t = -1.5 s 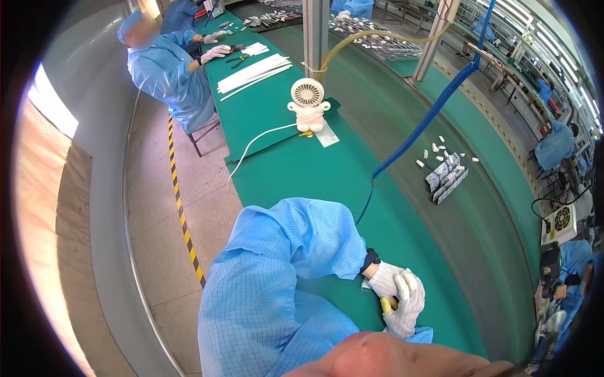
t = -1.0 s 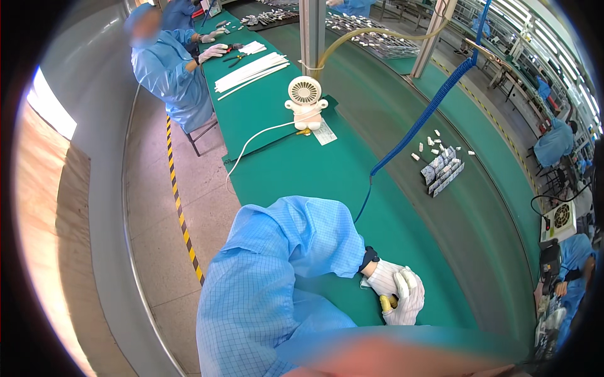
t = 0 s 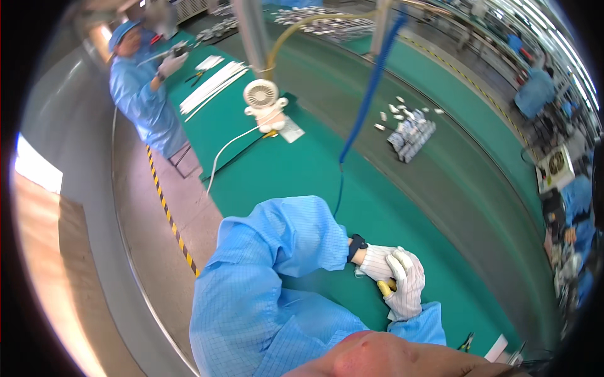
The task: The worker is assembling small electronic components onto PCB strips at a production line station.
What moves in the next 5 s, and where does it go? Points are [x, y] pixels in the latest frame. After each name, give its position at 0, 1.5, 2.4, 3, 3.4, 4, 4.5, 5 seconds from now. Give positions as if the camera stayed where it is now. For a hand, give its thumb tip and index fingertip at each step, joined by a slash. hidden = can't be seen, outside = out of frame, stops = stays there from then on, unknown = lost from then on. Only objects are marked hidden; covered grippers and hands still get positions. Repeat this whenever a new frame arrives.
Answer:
long white LED circuit strip with wired connectors: hidden hidden hidden [362, 166] [414, 254] [414, 248] [428, 288] [428, 273]
long white LED circuit strip with wired connectors: hidden hidden hidden [360, 171] [410, 258] [411, 255] [423, 289] [428, 281]
long white LED circuit strip with wired connectors: hidden hidden hidden [357, 175] [407, 261] [405, 260] [410, 286] [419, 318]
long white LED circuit strip with wired connectors: hidden hidden hidden [355, 181] [404, 265] [401, 269] [404, 295] [410, 326]
left hand: [394, 285]/[395, 281] [381, 97]/[379, 86] [391, 107]/[391, 107] [357, 166]/[366, 156] [418, 247]/[429, 241] [395, 253]/[422, 228] [378, 314]/[410, 305] [399, 323]/[415, 320]
right hand: [380, 278]/[393, 256] [370, 254]/[377, 241] [386, 264]/[395, 253] [404, 271]/[411, 258] [422, 301]/[428, 287] [405, 298]/[401, 283] [441, 266]/[435, 255] [432, 256]/[430, 246]

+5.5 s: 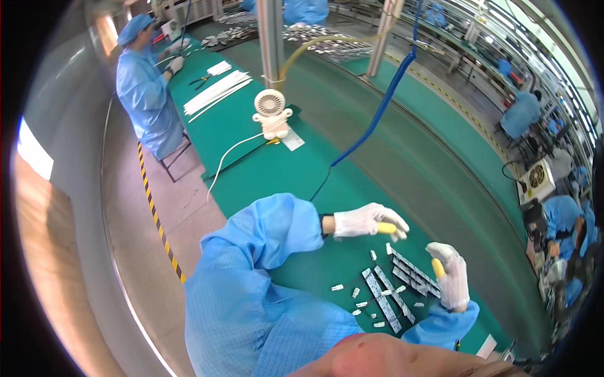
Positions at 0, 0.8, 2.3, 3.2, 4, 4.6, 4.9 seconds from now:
long white LED circuit strip with wired connectors: [415, 270] [415, 270] [415, 270] [415, 270] [415, 270] [405, 260] [435, 248]
left hand: [391, 236]/[405, 231] [384, 227]/[389, 223] [377, 220]/[384, 219] [380, 224]/[385, 222] [375, 230]/[389, 227] [367, 225]/[388, 226] [384, 214]/[392, 206]
right hand: [432, 261]/[431, 248] [468, 292]/[484, 295] [440, 304]/[455, 298] [449, 330]/[462, 319] [470, 362]/[483, 351] [418, 273]/[421, 265] [439, 269]/[440, 265]

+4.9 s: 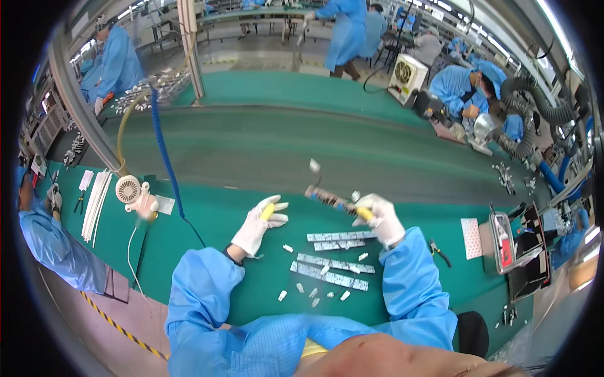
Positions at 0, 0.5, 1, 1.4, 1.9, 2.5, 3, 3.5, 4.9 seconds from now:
long white LED circuit strip with wired connectors: [338, 202] [321, 216] [333, 225] [340, 227] [340, 228] [340, 231] [336, 230] [333, 229] [325, 223]
left hand: [273, 209]/[277, 196] [281, 219]/[294, 204] [288, 239]/[287, 210] [293, 241]/[292, 215] [291, 244]/[291, 216] [290, 250]/[289, 220] [283, 239]/[285, 212] [283, 232]/[277, 211] [275, 223]/[272, 202]
right hand: [358, 215]/[355, 211] [375, 214]/[374, 186] [391, 217]/[374, 203] [391, 214]/[382, 204] [392, 215]/[384, 204] [394, 218]/[386, 206] [389, 226]/[388, 211] [397, 220]/[381, 211] [396, 219]/[374, 207]

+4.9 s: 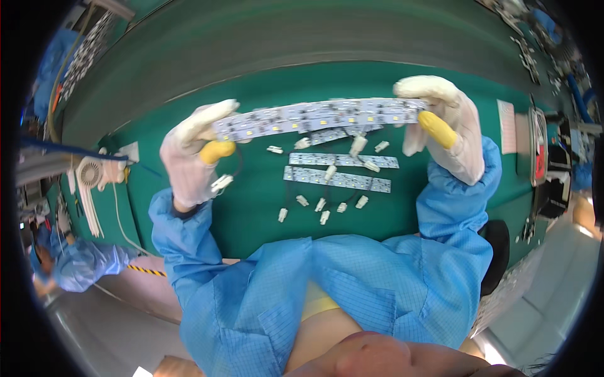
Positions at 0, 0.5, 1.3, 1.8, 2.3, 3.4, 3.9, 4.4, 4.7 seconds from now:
long white LED circuit strip with wired connectors: [319, 115] [309, 125] [309, 115] [322, 119] [313, 106] [294, 101] [221, 119] [195, 133] [195, 133]
long white LED circuit strip with wired connectors: [329, 131] [329, 131] [329, 131] [329, 131] [329, 131] [329, 131] [350, 119] [305, 136] [315, 125]
left hand: [237, 140]/[228, 105] [249, 166]/[244, 118] [240, 146]/[239, 107] [230, 115]/[224, 86] [240, 127]/[245, 108] [205, 123]/[241, 95] [180, 126]/[181, 112] [241, 148]/[275, 106] [260, 146]/[272, 119]
right hand: [451, 129]/[399, 83] [429, 110]/[401, 81] [423, 106]/[401, 82] [434, 146]/[390, 101] [427, 93]/[396, 91] [422, 103]/[382, 88] [391, 110]/[386, 95] [388, 129]/[395, 104] [402, 110]/[387, 87]

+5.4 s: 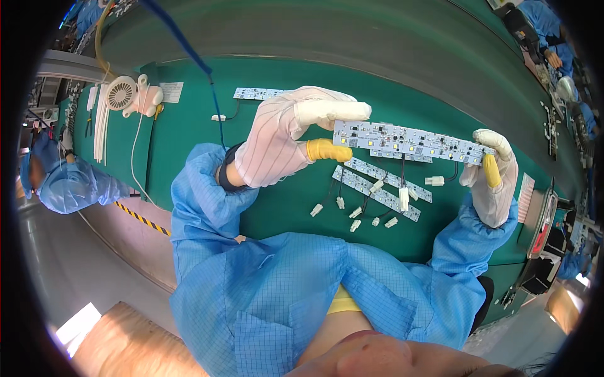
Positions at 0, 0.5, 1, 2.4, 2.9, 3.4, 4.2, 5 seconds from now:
long white LED circuit strip with wired connectors: [415, 142] [412, 142] [409, 142] [398, 141] [396, 127] [401, 127] [395, 116] [388, 117]
left hand: [348, 164]/[353, 111] [342, 154]/[352, 104] [336, 141]/[342, 94] [334, 167]/[343, 109] [334, 130]/[337, 82] [335, 131]/[342, 83] [333, 100]/[335, 64] [319, 88]/[331, 72]
right hand: [490, 152]/[475, 131] [486, 166]/[479, 138] [498, 182]/[474, 143] [490, 166]/[466, 129] [489, 163]/[469, 130] [488, 171]/[470, 132] [497, 181]/[467, 127] [492, 156]/[454, 149]

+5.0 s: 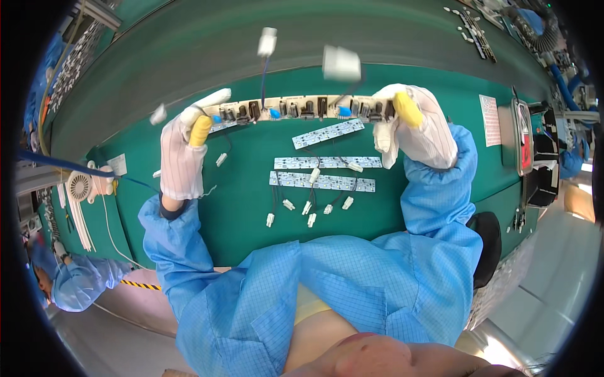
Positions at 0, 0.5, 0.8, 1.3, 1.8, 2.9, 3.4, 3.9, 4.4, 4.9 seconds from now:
long white LED circuit strip with wired connectors: [297, 108] [280, 112] [179, 115] [189, 116] [203, 118] stops
short white LED circuit strip with wired connectors: [328, 133] [328, 133] [312, 135] [332, 109] [293, 134] [310, 139] [312, 146] [316, 149] [317, 152] [316, 155]
left hand: [210, 118]/[221, 97] [195, 124]/[214, 102] [151, 124]/[158, 112] [132, 134]/[166, 94] [244, 151]/[238, 116] [271, 173]/[265, 127] [272, 183]/[267, 134] [274, 190]/[267, 139] [272, 193]/[264, 139] [272, 198]/[263, 142]
right hand: [406, 98]/[370, 110] [360, 126]/[339, 91] [340, 123]/[338, 116] [350, 118]/[353, 104] [335, 139]/[329, 114] [372, 140]/[354, 105] [379, 140]/[360, 107] [383, 143]/[363, 108] [389, 151]/[371, 114] [386, 153]/[367, 116]

